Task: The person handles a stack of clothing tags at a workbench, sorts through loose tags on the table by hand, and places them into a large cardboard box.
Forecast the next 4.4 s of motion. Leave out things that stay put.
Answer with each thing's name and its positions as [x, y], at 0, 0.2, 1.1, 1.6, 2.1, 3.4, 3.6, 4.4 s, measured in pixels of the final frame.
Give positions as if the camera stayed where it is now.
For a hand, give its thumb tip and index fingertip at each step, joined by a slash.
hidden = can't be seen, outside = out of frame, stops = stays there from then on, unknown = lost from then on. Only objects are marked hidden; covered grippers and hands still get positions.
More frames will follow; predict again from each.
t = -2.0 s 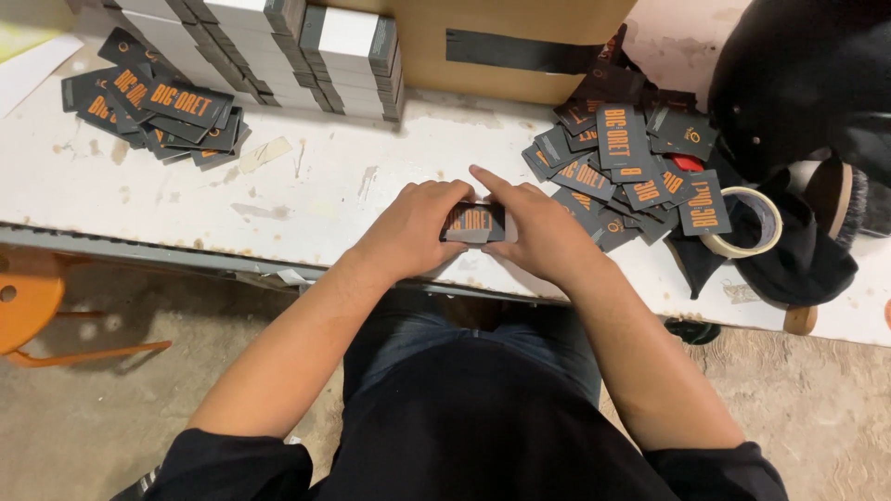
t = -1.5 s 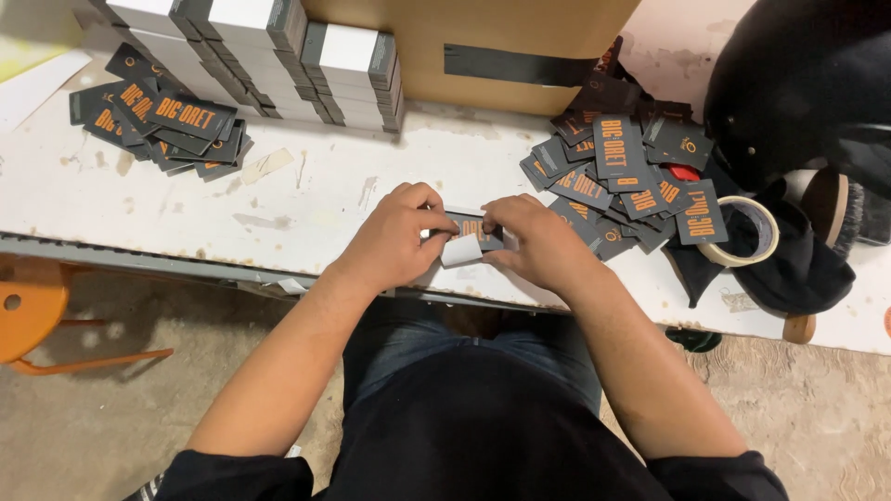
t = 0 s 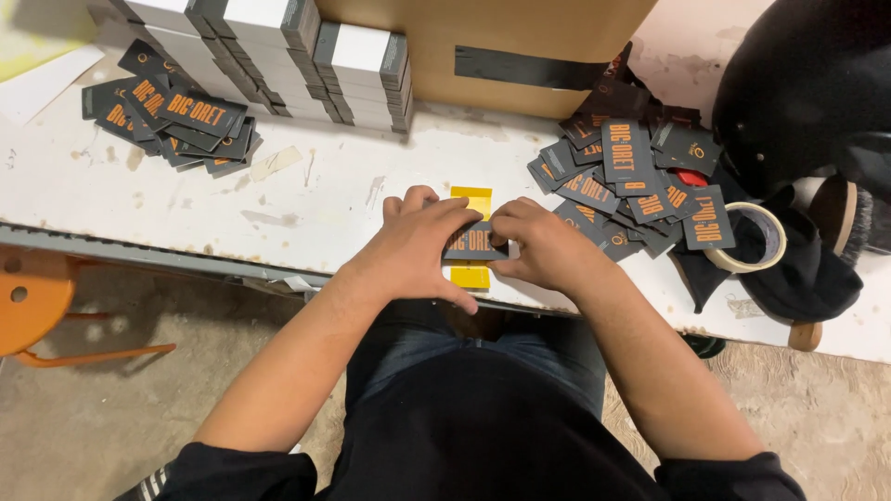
left hand: [480, 306]/[476, 221] [475, 288]/[483, 225] [470, 247]/[468, 247] [463, 244]/[466, 233] [465, 243]/[457, 241] [473, 258]/[468, 240] [468, 263]/[465, 238] [469, 251]/[468, 234]
right hand: [495, 264]/[497, 248] [491, 266]/[502, 250] [486, 249]/[501, 249] [488, 237]/[484, 196] [480, 223]/[475, 222] [473, 250]/[476, 219] [474, 248]/[477, 218] [477, 249]/[480, 231]

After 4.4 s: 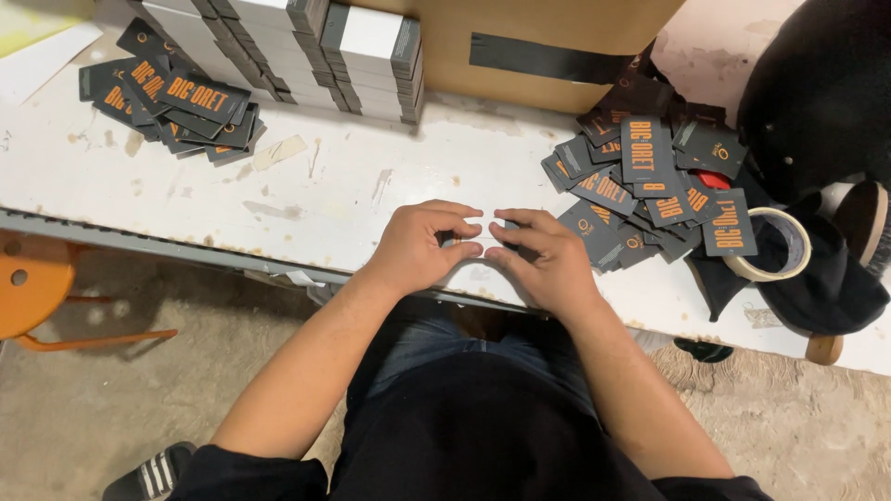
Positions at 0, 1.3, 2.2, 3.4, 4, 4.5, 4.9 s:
stack of black clothing tags with white paper band: [482, 237] [471, 193] [440, 173] stops
left hand: [479, 253]/[478, 236] [483, 220]/[463, 192] [447, 185]/[435, 173] stops
right hand: [488, 251]/[491, 232] [479, 200]/[483, 189] [456, 178]/[459, 165] [512, 173]/[470, 201] stops

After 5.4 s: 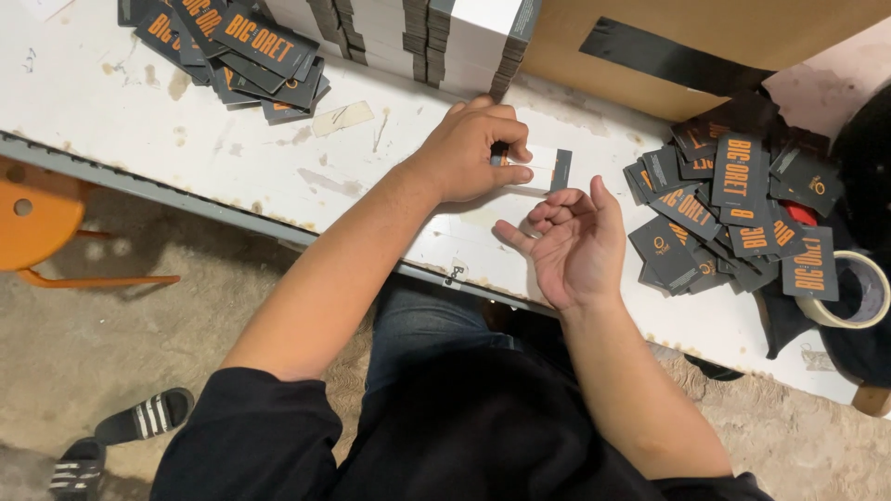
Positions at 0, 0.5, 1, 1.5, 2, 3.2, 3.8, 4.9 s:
right hand: [602, 182]/[555, 202] [604, 181]/[553, 202] [602, 177]/[556, 199] [512, 231]/[510, 230] [507, 230]/[508, 221] [511, 229]/[505, 229] [515, 229]/[512, 212] [507, 219]/[501, 222]

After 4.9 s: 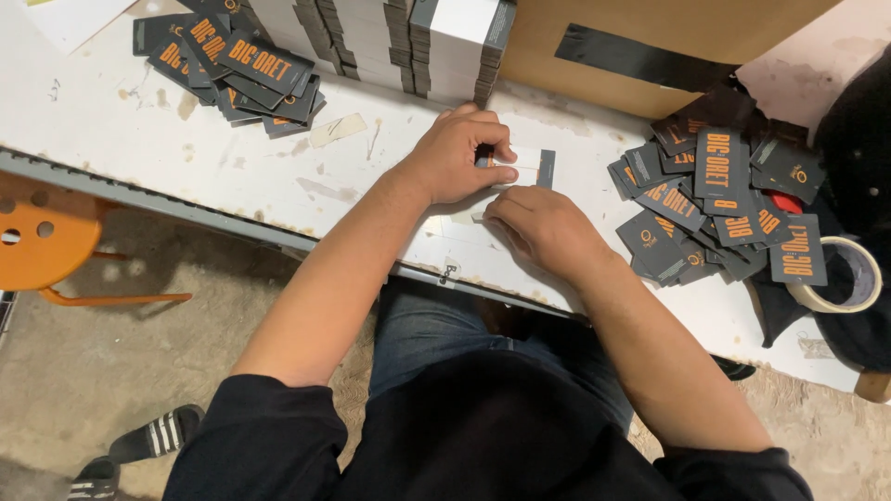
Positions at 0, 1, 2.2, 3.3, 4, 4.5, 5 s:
right hand: [496, 216]/[491, 220] [588, 165]/[571, 161] [524, 167]/[522, 159] [520, 163]/[532, 141] [513, 168]/[532, 132] [519, 149]/[532, 119] [519, 216]/[538, 129]

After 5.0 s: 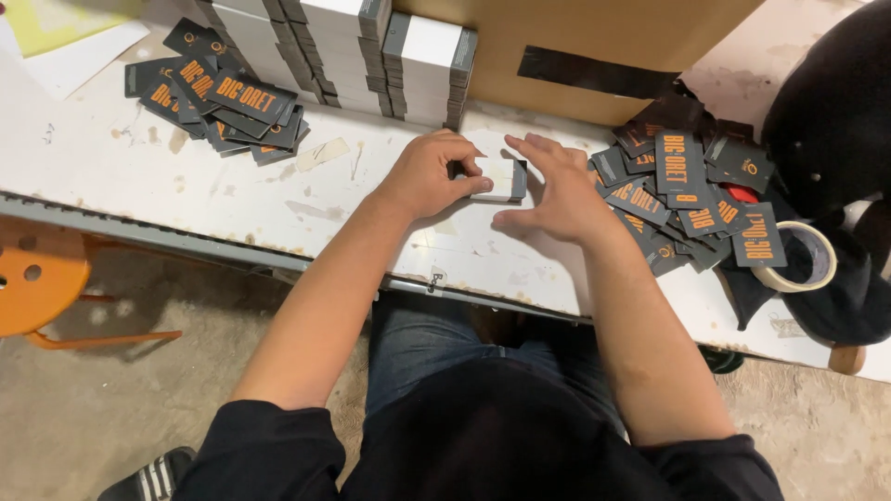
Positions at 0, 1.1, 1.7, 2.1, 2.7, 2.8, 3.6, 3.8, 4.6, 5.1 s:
stack of black clothing tags with white paper band: [490, 178] [541, 197] [534, 192] [533, 191] [528, 179] [531, 176] [524, 143] [530, 130] [543, 132] [531, 127]
left hand: [486, 185]/[475, 180] [543, 219]/[533, 194] [536, 229]/[521, 198] [546, 179]/[532, 177] [533, 192]/[524, 182] [548, 175]/[539, 171] [541, 120]/[532, 108] [535, 117]/[516, 73] [538, 120]/[530, 88] [556, 149]/[541, 118]
right hand: [497, 222]/[508, 141] [500, 240]/[600, 135] [502, 235]/[580, 125] [497, 230]/[576, 118] [494, 221]/[582, 107] [499, 221]/[581, 111] [501, 186]/[581, 96] [533, 160]/[556, 126] [548, 156]/[575, 137] [545, 152]/[563, 140]

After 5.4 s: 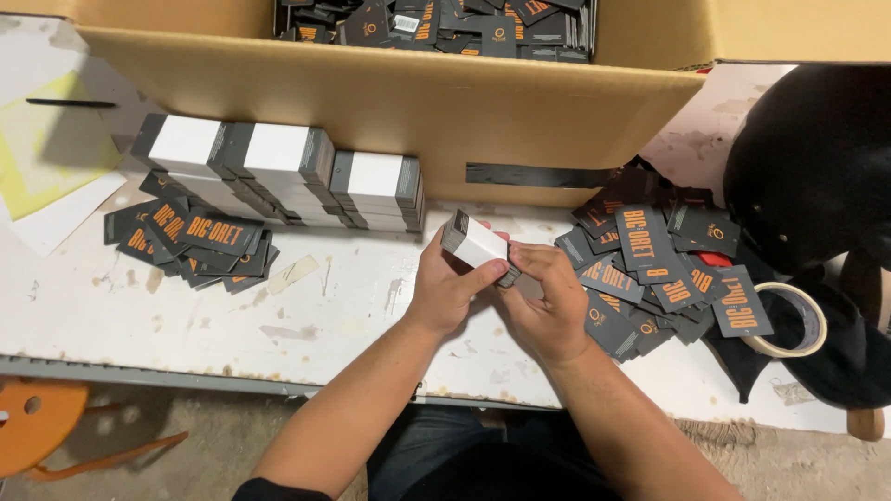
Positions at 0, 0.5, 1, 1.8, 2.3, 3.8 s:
stack of black clothing tags with white paper band: [480, 249] [454, 288] [453, 287] [363, 185] [362, 175] [375, 169]
left hand: [511, 268]/[490, 235] [486, 335]/[460, 230] [439, 304]/[423, 286] [345, 227]/[335, 212] [337, 206]/[330, 201] unknown
right hand: [496, 269]/[511, 262] [465, 320]/[488, 280] [488, 283]/[505, 256] [393, 207]/[399, 176] [393, 200]/[412, 176] [477, 337]/[490, 291]

